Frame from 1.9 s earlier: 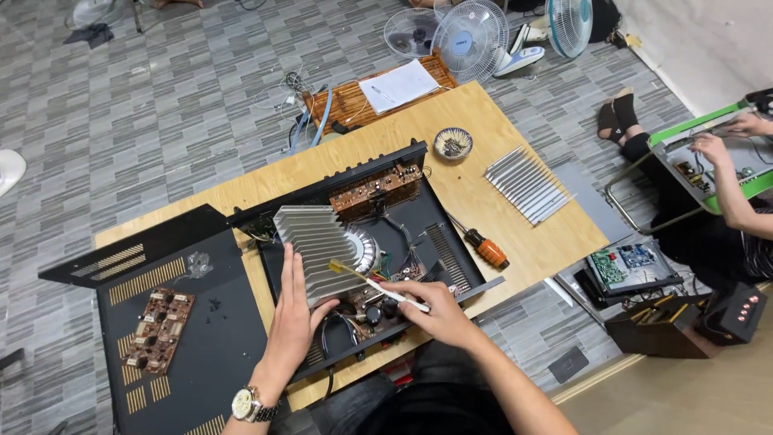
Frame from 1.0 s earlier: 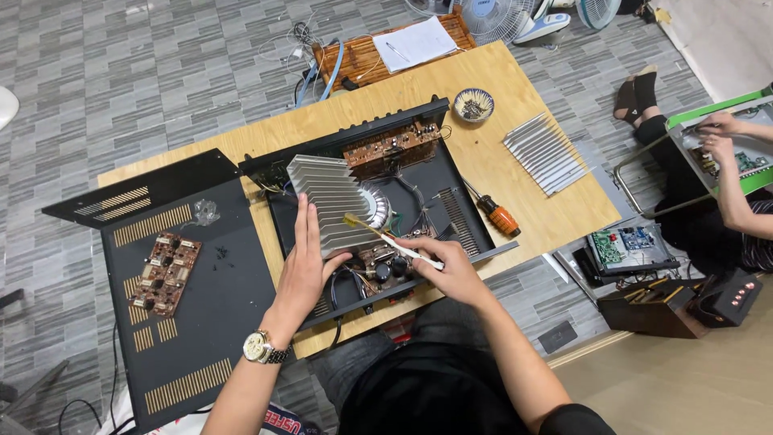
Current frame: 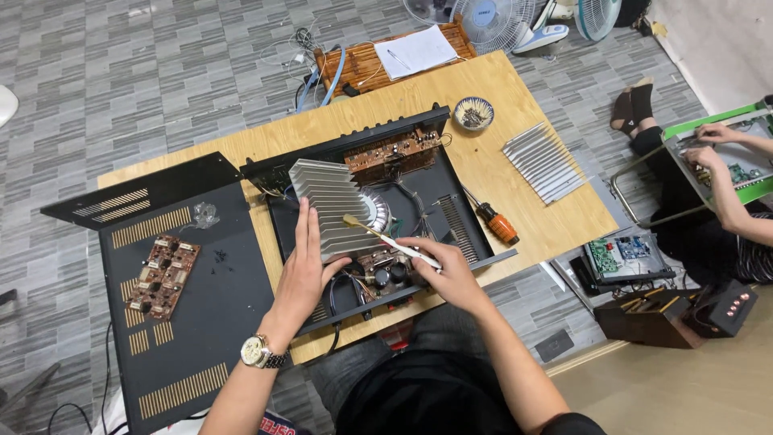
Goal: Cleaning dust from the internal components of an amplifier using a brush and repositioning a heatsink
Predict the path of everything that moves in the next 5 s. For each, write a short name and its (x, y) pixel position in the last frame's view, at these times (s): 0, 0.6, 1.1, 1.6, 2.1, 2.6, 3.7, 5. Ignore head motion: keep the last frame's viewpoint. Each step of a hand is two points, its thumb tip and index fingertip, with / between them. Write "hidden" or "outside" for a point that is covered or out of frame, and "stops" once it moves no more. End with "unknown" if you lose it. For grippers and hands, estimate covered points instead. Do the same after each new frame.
white and yellow toothbrush: (391, 243) (392, 240) (392, 239) (392, 232) (380, 238) (344, 176) (375, 270) (398, 282)
left hand: (351, 258)/(317, 207) (351, 258)/(319, 207) (351, 257)/(318, 207) (349, 258)/(315, 209) (352, 257)/(314, 207) (352, 258)/(315, 208) (354, 260)/(313, 209) (344, 257)/(340, 230)
right hand: (412, 258)/(394, 239) (411, 256)/(394, 237) (413, 255)/(395, 238) (413, 255)/(398, 235) (412, 261)/(393, 244) (367, 203)/(355, 183) (400, 309)/(386, 277) (426, 308)/(411, 286)

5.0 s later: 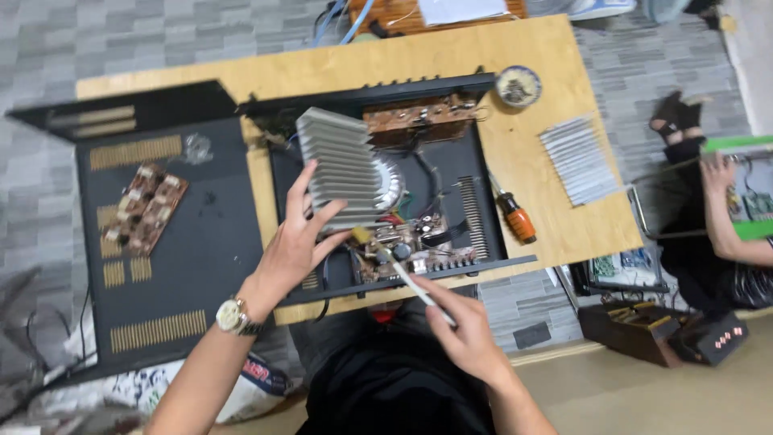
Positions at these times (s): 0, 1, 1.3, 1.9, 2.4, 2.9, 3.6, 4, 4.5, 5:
large finned aluminum heatsink: (339, 169) (355, 163) (362, 166) (377, 180) (373, 226) (360, 269) (335, 251) (348, 249) (293, 215) (298, 227)
white and yellow toothbrush: (402, 274) (456, 198) (454, 184) (428, 171) (427, 203) (402, 214) (440, 189) (356, 197) (354, 269) (360, 230)
left hand: (347, 234)/(347, 206) (359, 226)/(347, 199) (363, 228)/(349, 200) (371, 260)/(362, 236) (322, 292)/(312, 226) (353, 296)/(321, 241) (340, 278)/(296, 230) (350, 275)/(311, 227) (292, 250)/(256, 210) (299, 261)/(250, 222)
right hand: (429, 310)/(416, 281) (479, 241)/(471, 217) (473, 224)/(458, 209) (434, 191)/(422, 165) (418, 225)/(420, 187) (401, 263)/(395, 218) (472, 234)/(462, 207) (399, 242)/(377, 217) (399, 299)/(374, 285) (407, 264)/(382, 244)

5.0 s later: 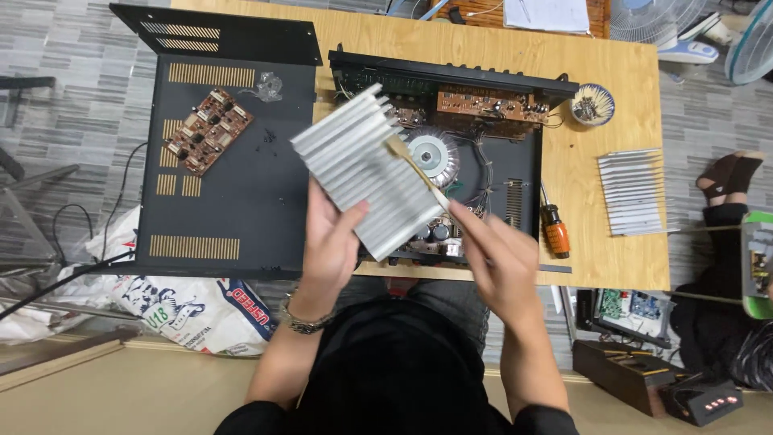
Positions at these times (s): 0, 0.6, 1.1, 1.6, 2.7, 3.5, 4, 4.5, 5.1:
large finned aluminum heatsink: (367, 173) (340, 162) (380, 191) (338, 166) (365, 182) (361, 181) (367, 188) (386, 192) (390, 184)
white and yellow toothbrush: (432, 187) (442, 249) (421, 156) (454, 249) (428, 190) (415, 212) (465, 195) (493, 191) (483, 193)
left hand: (362, 204)/(325, 157) (344, 200)/(303, 158) (380, 219)/(340, 160) (340, 195)/(302, 149) (371, 211)/(325, 164) (370, 215)/(327, 168) (366, 217)/(329, 174) (380, 211)/(362, 177) (382, 210)/(366, 172)
right hand: (467, 231)/(450, 205) (480, 279)/(459, 258) (454, 208)/(440, 179) (487, 280)/(472, 259) (449, 238)/(434, 220) (450, 246)/(436, 226) (482, 239)/(481, 223) (511, 235)/(511, 220) (495, 218)/(500, 206)

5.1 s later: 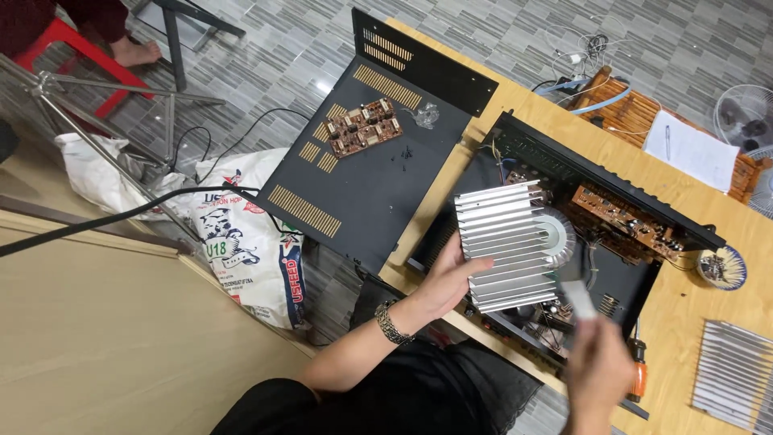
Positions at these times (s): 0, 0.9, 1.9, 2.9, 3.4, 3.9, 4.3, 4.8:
large finned aluminum heatsink: (506, 247) (502, 243) (497, 247) (502, 260) (508, 249) (510, 253) (499, 239) (492, 237)
white and yellow toothbrush: (576, 296) (568, 291) (591, 303) (542, 219) (557, 233) (573, 247) (548, 323) (544, 259)
left hand: (491, 265)/(485, 226) (499, 268)/(494, 230) (488, 272)/(484, 236) (491, 282)/(492, 251) (499, 272)/(511, 242) (500, 274)/(498, 242) (491, 255)/(495, 228) (490, 265)/(484, 225)
right hand: (579, 325)/(587, 317) (576, 327)/(570, 325) (597, 351)/(591, 342) (556, 262)/(563, 241) unknown

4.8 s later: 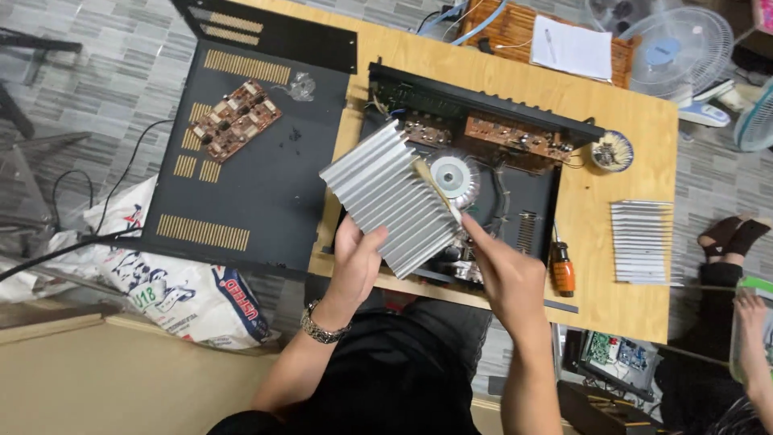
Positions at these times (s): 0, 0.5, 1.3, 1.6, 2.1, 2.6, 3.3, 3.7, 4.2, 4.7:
large finned aluminum heatsink: (390, 198) (408, 211) (375, 222) (357, 216) (404, 252) (348, 225) (371, 254) (378, 251) (342, 214) (360, 226)
white and yellow toothbrush: (447, 202) (455, 208) (435, 198) (444, 268) (476, 207) (478, 274) (449, 235) (458, 238) (442, 282) (470, 245)
left hand: (395, 227)/(379, 187) (405, 246)/(393, 212) (353, 209)/(325, 214) (323, 221)/(326, 223) (375, 247)/(387, 222) (308, 226)/(339, 217) (347, 258)/(340, 230) (353, 256)/(349, 229) (310, 217)/(325, 205) (328, 237)/(343, 216)
right hand: (480, 247)/(464, 223) (483, 252)/(476, 231) (471, 240)/(455, 212) (477, 310)/(464, 283) (496, 256)/(492, 225) (512, 309)/(496, 287) (474, 281)/(467, 252) (482, 285)/(475, 258) (479, 318)/(460, 295) (501, 285)/(486, 257)

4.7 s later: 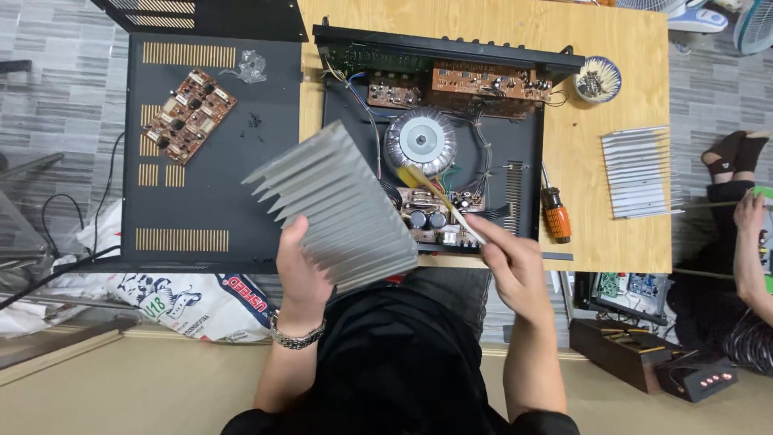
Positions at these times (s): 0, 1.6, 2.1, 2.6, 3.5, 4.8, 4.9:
large finned aluminum heatsink: (336, 205) hidden (205, 217) (347, 239) (334, 217) (324, 214) (338, 221)
white and yellow toothbrush: (449, 208) (675, 230) (679, 226) (463, 208) (455, 173) (463, 186) (424, 183)
right hand: (487, 244)/(469, 218) (639, 249)/(633, 241) (633, 247)/(622, 239) (468, 231)/(449, 221) (464, 212)/(451, 193) (478, 229)/(462, 209) (446, 222)/(434, 202)

